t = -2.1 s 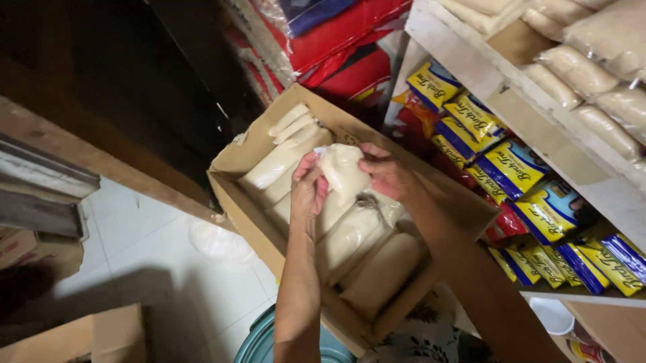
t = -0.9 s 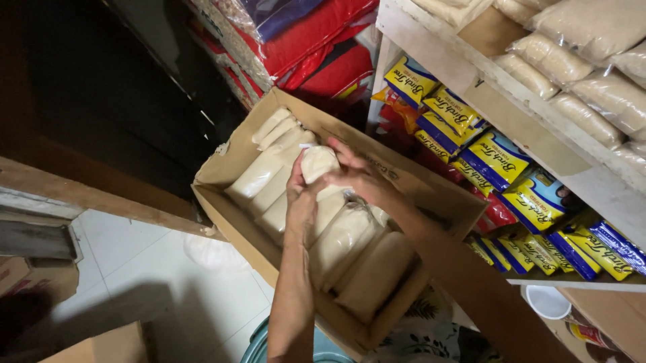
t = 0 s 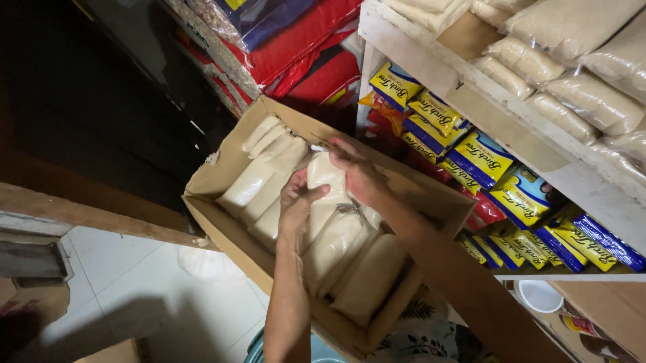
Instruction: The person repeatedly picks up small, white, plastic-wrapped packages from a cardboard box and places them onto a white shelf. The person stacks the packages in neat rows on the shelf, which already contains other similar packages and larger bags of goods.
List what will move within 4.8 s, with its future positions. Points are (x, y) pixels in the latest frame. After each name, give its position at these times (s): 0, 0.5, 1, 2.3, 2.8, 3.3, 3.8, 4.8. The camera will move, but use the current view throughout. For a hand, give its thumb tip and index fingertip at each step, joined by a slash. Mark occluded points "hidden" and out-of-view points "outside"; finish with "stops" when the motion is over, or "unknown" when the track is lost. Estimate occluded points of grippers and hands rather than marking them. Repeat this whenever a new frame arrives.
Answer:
small white plastic-wrapped package: (326, 178) (327, 181) (349, 174) outside outside outside outside hidden
left hand: (328, 188)/(318, 168) (327, 187)/(312, 167) (352, 193)/(337, 157) (487, 113)/(474, 62) (481, 115)/(472, 66) (481, 110)/(476, 62) (542, 24)/outside (468, 76)/(469, 42)
right hand: (334, 152)/(324, 150) (334, 167)/(323, 160) (350, 167)/(343, 149) outside outside outside outside outside

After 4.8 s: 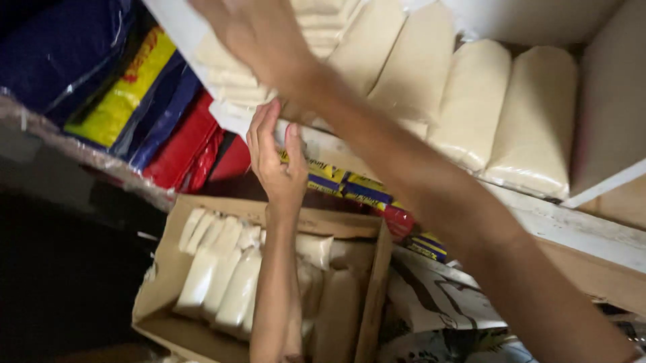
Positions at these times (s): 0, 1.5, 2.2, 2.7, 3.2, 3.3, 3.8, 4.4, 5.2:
small white plastic-wrapped package: hidden (220, 243) (227, 252) (264, 247) (263, 234) (260, 236) (272, 234) (259, 247) (264, 253)
left hand: (292, 126)/(276, 106) (232, 255)/(204, 256) (218, 260)/(216, 264) (254, 258)/(254, 256) (265, 253)/(264, 251) (265, 253)/(262, 248) (280, 252)/(259, 244) (253, 244)/(245, 233) (252, 246)/(250, 235)
right hand: (175, 42)/(171, 19) (278, 268)/(262, 258) (275, 254)/(260, 237) (272, 234)/(279, 219) (280, 227)/(278, 214) (270, 234)/(266, 215) (273, 226)/(271, 214) (263, 245)/(257, 226) (268, 247)/(265, 237)

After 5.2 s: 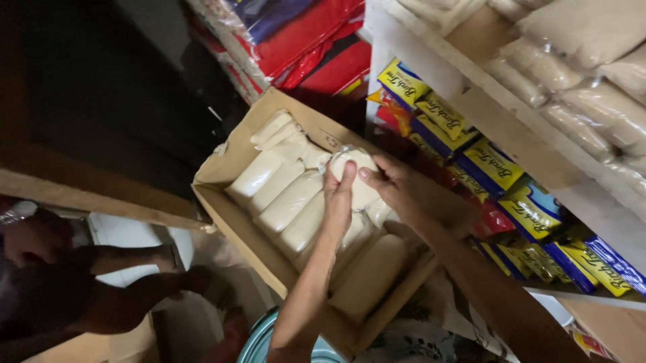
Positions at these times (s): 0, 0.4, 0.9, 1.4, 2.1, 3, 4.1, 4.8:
small white plastic-wrapped package: (354, 176) (354, 175) (366, 177) (358, 175) (360, 173) (405, 66) outside outside
left hand: (349, 164)/(349, 153) (349, 163)/(352, 152) (370, 174)/(359, 157) (355, 172)/(345, 167) (365, 177)/(360, 157) (372, 95)/(362, 62) outside (529, 7)/outside
right hand: (361, 173)/(359, 162) (361, 167)/(355, 151) (377, 154)/(368, 158) (360, 170)/(371, 155) (369, 173)/(362, 160) (424, 56)/(417, 39) outside outside

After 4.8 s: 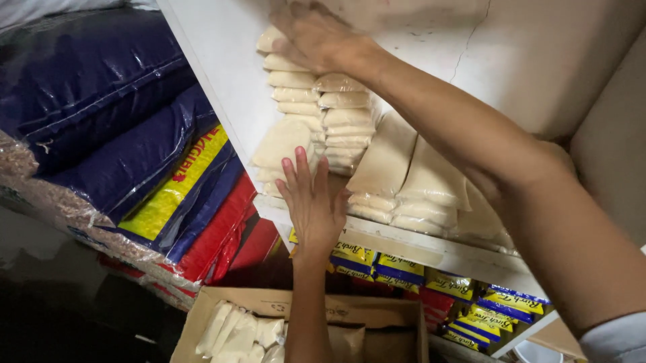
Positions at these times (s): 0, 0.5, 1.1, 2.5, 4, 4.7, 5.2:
small white plastic-wrapped package: hidden hidden (225, 329) (216, 336) (246, 317) (280, 314) (282, 324)
left hand: (344, 192)/(322, 159) (337, 194)/(321, 167) (304, 272)/(291, 254) (217, 341)/(193, 341) (238, 331)/(241, 320) (283, 314)/(278, 304) (269, 323)/(282, 305)

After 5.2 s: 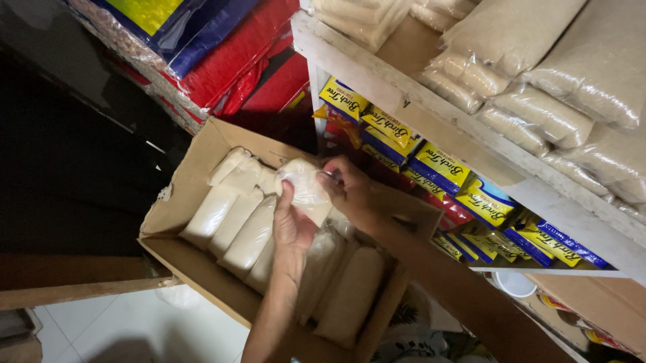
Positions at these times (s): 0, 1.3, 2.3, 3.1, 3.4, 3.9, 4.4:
small white plastic-wrapped package: (305, 190) (309, 194) (298, 178) (320, 182) (318, 182) (325, 180) (331, 165)
left hand: (284, 183)/(300, 169) (303, 186)/(300, 178) (283, 189)/(289, 169) (300, 182)/(291, 159) (308, 186)/(291, 160) (322, 194)/(299, 163) (308, 196)/(297, 157)
right hand: (320, 175)/(324, 171) (314, 189)/(325, 177) (305, 203)/(308, 171) (325, 172)/(317, 159) (321, 173)/(313, 156) (327, 167)/(320, 152) (332, 166)/(333, 120)

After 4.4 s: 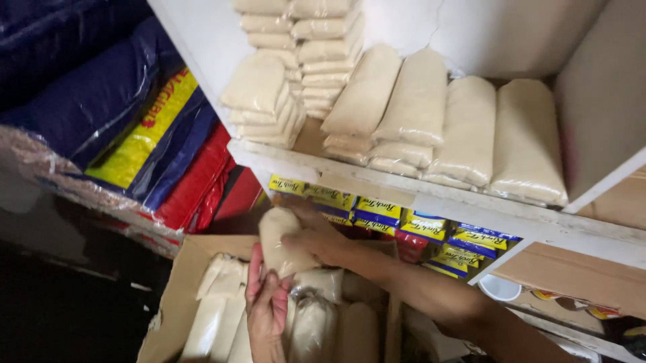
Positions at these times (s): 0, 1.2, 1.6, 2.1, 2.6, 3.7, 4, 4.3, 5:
small white plastic-wrapped package: (286, 242) outside outside outside hidden hidden hidden hidden hidden
small white plastic-wrapped package: (213, 275) (213, 275) (213, 275) (213, 275) (213, 275) (213, 275) (193, 278) (194, 279) (187, 311)
left hand: (275, 275)/(258, 245) (325, 147)/(305, 113) (328, 152)/(308, 120) (332, 153)/(313, 124) (323, 192)/(310, 172) (224, 287)/(198, 279) (226, 295)/(204, 274) (210, 288)/(204, 285) (202, 301)/(201, 301)
right hand: (285, 243)/(276, 207) outside outside outside unknown

